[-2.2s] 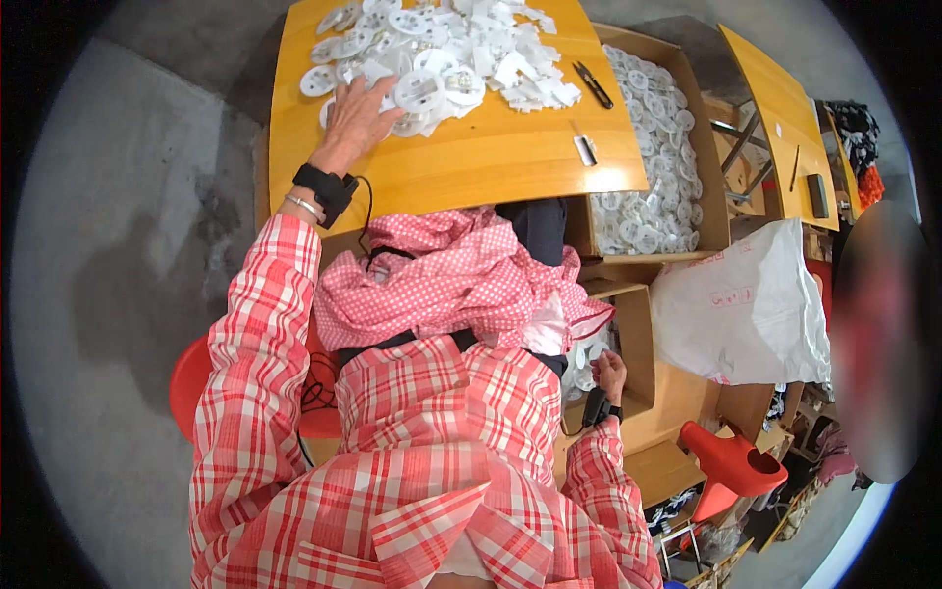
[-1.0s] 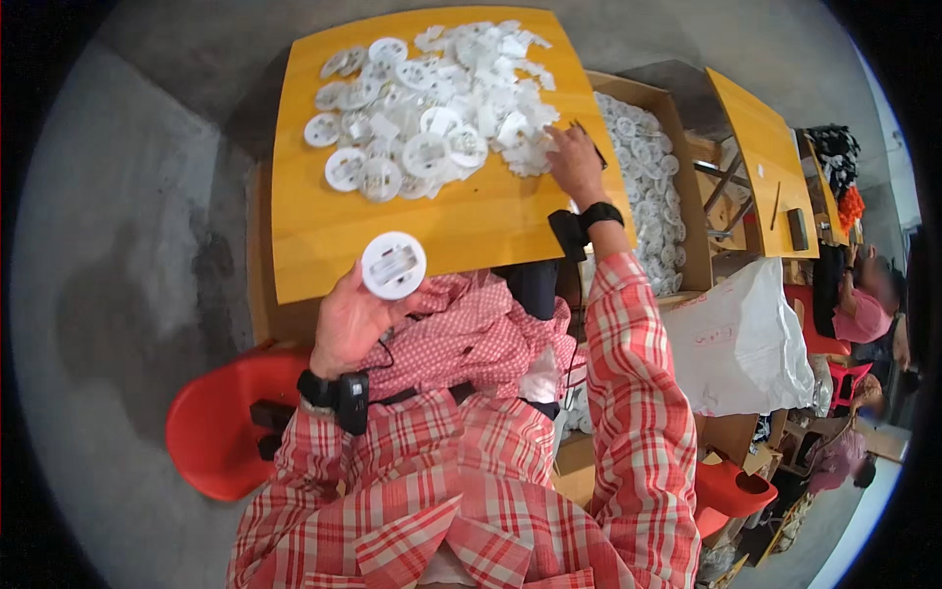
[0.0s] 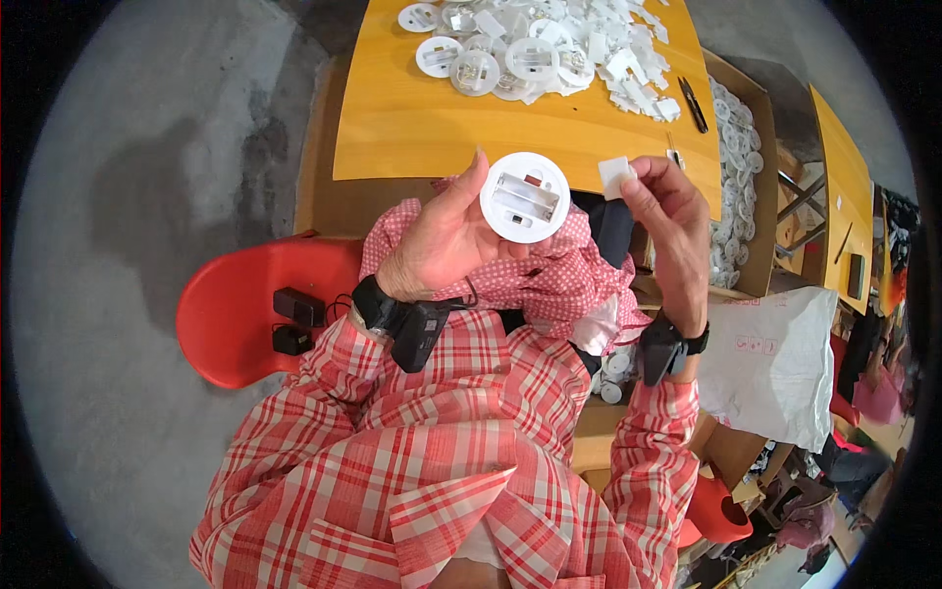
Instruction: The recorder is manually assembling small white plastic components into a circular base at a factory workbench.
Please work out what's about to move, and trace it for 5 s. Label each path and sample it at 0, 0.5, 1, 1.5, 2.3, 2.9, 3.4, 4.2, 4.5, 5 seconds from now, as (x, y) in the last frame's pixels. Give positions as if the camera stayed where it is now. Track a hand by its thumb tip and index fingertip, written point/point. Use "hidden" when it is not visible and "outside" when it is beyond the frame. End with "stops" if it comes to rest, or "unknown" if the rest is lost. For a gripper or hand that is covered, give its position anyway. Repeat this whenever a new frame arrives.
round white plastic base: (524, 197) (559, 223) (557, 230) (546, 240) (547, 243) (548, 246) (548, 247) (547, 247) (552, 251) (558, 248)
small white battery cover: (615, 177) (574, 251) (566, 265) (558, 251) (547, 242) (546, 243) (548, 243) (550, 245) (555, 249) (559, 249)
left hand: (466, 152)/(536, 173) (538, 261)/(562, 179) (519, 228)/(557, 187) (513, 181)/(567, 216) (512, 182)/(574, 221) (515, 187)/(573, 224) (530, 203)/(564, 212) (563, 239)/(561, 221) (570, 240)/(565, 224) (552, 216)/(565, 237)
right hand: (624, 187)/(622, 177) (584, 258)/(585, 246) (577, 273)/(583, 261) (581, 256)/(589, 246) (577, 250)/(584, 243) (577, 260)/(584, 243) (573, 262)/(581, 231) (546, 281)/(574, 243) (554, 278)/(581, 244) (573, 266)/(573, 231)

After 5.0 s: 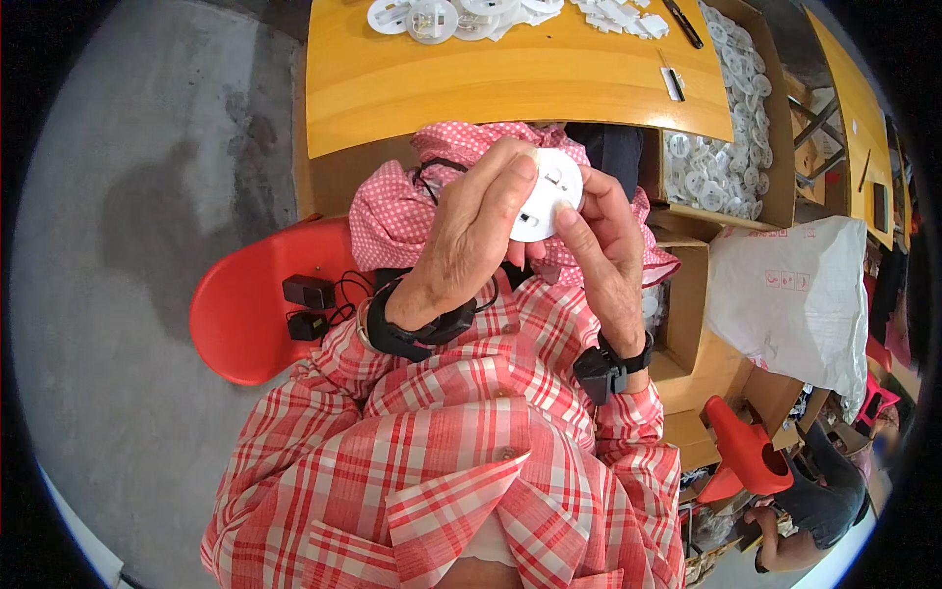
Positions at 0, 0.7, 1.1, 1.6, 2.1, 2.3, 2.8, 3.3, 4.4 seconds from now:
round white plastic base: (542, 193) (533, 197) (535, 201) (537, 195) (530, 188) (530, 188) (542, 198) (549, 198) (576, 182)
small white battery cover: (543, 193) (536, 192) (537, 198) (540, 194) (533, 190) (532, 189) (545, 197) (551, 198) (579, 183)
left hand: (523, 157)/(548, 179) (546, 186)/(544, 172) (555, 192)/(551, 170) (553, 185)/(545, 176) (518, 148)/(547, 168) (519, 148)/(545, 166) (546, 186)/(538, 187) (558, 191)/(554, 191) (590, 169)/(585, 163)
right hand: (563, 211)/(560, 171) (554, 220)/(565, 185) (546, 228)/(567, 191) (552, 216)/(568, 188) (584, 193)/(553, 174) (583, 190)/(554, 179) (556, 203)/(562, 190) (568, 203)/(571, 194) (599, 202)/(614, 180)

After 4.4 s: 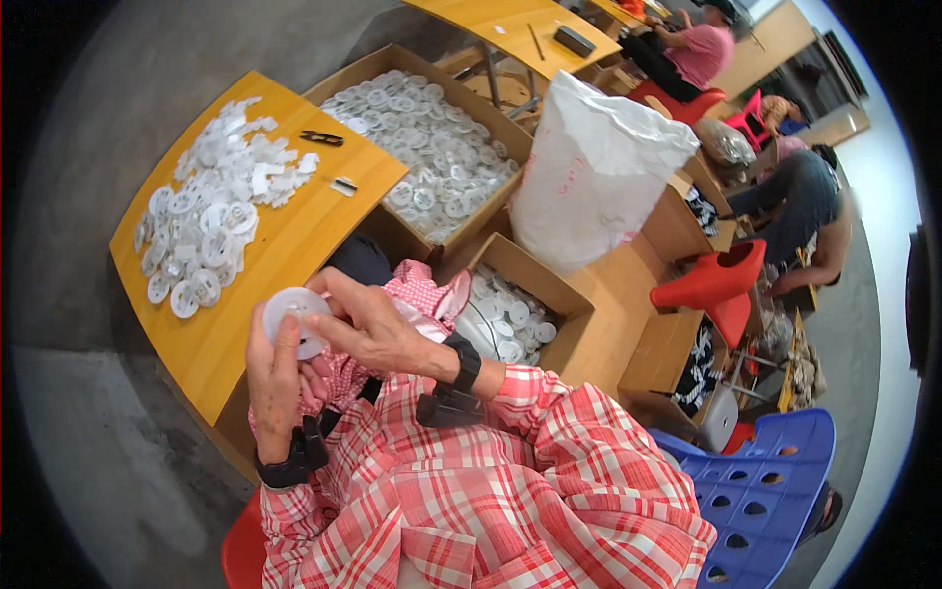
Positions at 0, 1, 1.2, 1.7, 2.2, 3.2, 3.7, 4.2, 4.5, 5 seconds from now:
round white plastic base: (297, 321) (318, 162) (326, 148) (355, 141) (317, 136) hidden hidden hidden hidden hidden
small white battery cover: (299, 320) (319, 160) (325, 144) (354, 138) (316, 134) hidden hidden hidden hidden hidden
round white plastic base: (185, 297) (185, 297) (185, 297) (185, 297) (185, 297) (185, 297) (204, 314) (206, 345) (256, 318) (265, 314)
left hand: (287, 311)/(299, 306) (264, 170)/(259, 89) (255, 159)/(278, 123) (303, 142)/(306, 86) (254, 156)/(263, 111) (199, 349)/(187, 348) (202, 319)/(192, 321) (207, 351)/(207, 343) (257, 327)/(252, 307) (267, 323)/(260, 304)
right hand: (315, 318)/(318, 298) (403, 214)/(421, 129) (441, 208)/(432, 126) (434, 185)/(439, 129) (402, 181)/(413, 133) (526, 315)/(531, 321) (535, 327)/(536, 319) (519, 331)/(524, 322) (504, 242)/(506, 241) (332, 174)/(312, 160)

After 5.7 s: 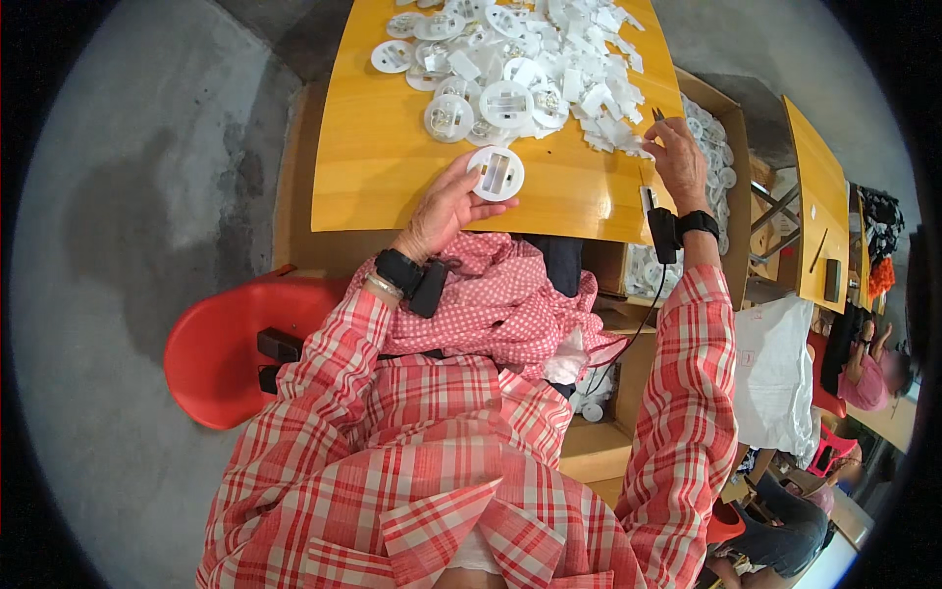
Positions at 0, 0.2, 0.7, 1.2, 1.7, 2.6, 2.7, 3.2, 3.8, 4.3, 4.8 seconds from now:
round white plastic base: (495, 174) (503, 177) (504, 216) (507, 243) (528, 265) (533, 256) (534, 255) (533, 258) (530, 258) (526, 249) (534, 258)
small white battery cover: (646, 146) (647, 152) (578, 226) (543, 269) (544, 291) (535, 282) (534, 281) (534, 277) (533, 269) (536, 261) (545, 266)
left hand: (476, 166)/(494, 153) (483, 175)/(495, 159) (494, 210)/(504, 183) (487, 207)/(511, 216) (483, 221)/(535, 228) (490, 215)/(544, 218) (494, 213)/(546, 216) (493, 214)/(544, 218) (492, 214)/(541, 215) (530, 241)/(540, 213) (546, 250)/(534, 227)
right hand: (649, 142)/(654, 137) (651, 140)/(656, 135) (589, 218)/(583, 216) (558, 254)/(555, 252) (561, 273)/(565, 264) (558, 264)/(568, 257) unknown

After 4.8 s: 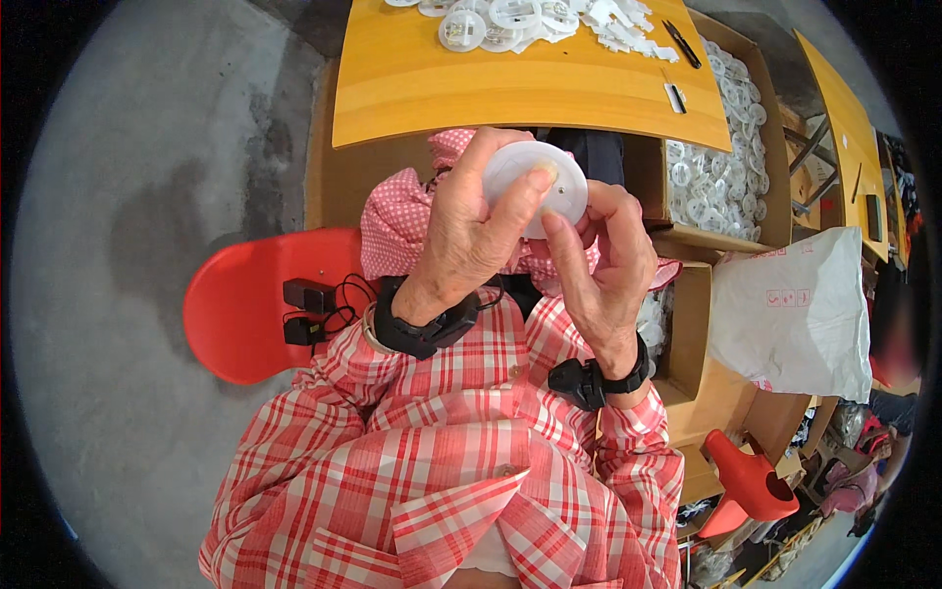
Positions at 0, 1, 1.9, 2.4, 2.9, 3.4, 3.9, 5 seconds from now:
left hand: (545, 175)/(533, 157) (544, 178)/(542, 163) (533, 180)/(531, 177) (479, 133)/(537, 191) (478, 138)/(531, 205) (540, 193)/(537, 184) (538, 199)/(538, 184) (473, 69)/(456, 21)
right hand: (546, 220)/(568, 197) (554, 213)/(569, 182) (543, 208)/(553, 190) (550, 208)/(551, 188) (543, 210)/(549, 186) (541, 215)/(549, 188) (548, 216)/(554, 190) (651, 338)/(649, 342)

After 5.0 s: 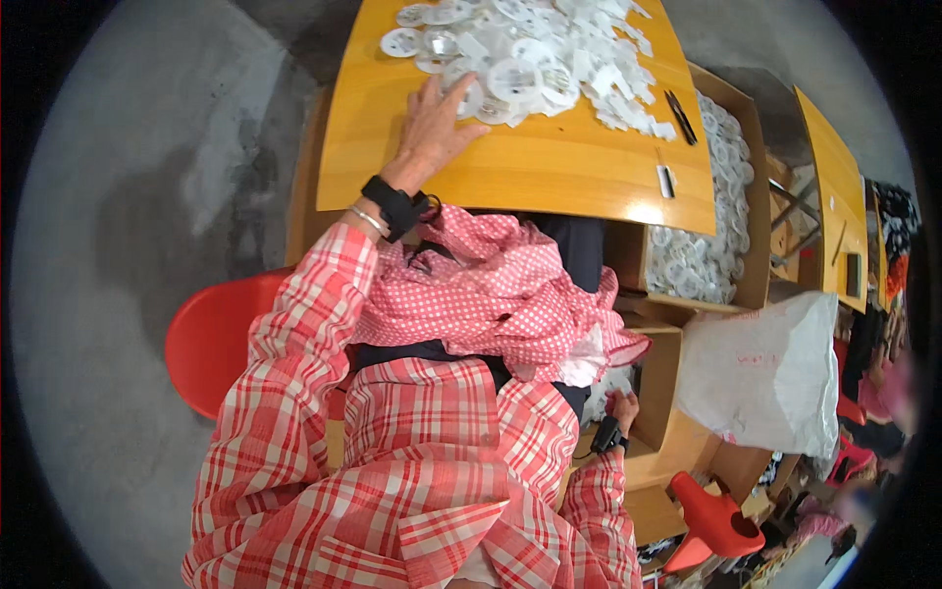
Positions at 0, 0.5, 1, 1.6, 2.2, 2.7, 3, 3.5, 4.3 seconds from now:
round white plastic base: (464, 97) (461, 116) (495, 159) (478, 172) (499, 228) (515, 256) (521, 263) stops
small white battery cover: hidden hidden (620, 111) (602, 145) (583, 232) (530, 253) stops
left hand: (477, 128)/(468, 78) (449, 117)/(454, 103) (459, 147)/(504, 154) (439, 155)/(504, 157) (454, 184)/(528, 204) (479, 197)/(541, 231) (484, 197)/(545, 239) (484, 196)/(549, 236) (489, 198)/(554, 243)
right hand: (621, 385)/(619, 389) (697, 259)/(696, 254) (619, 119)/(625, 95) (609, 155)/(609, 142) (594, 233)/(592, 217) (553, 250)/(562, 241) stops

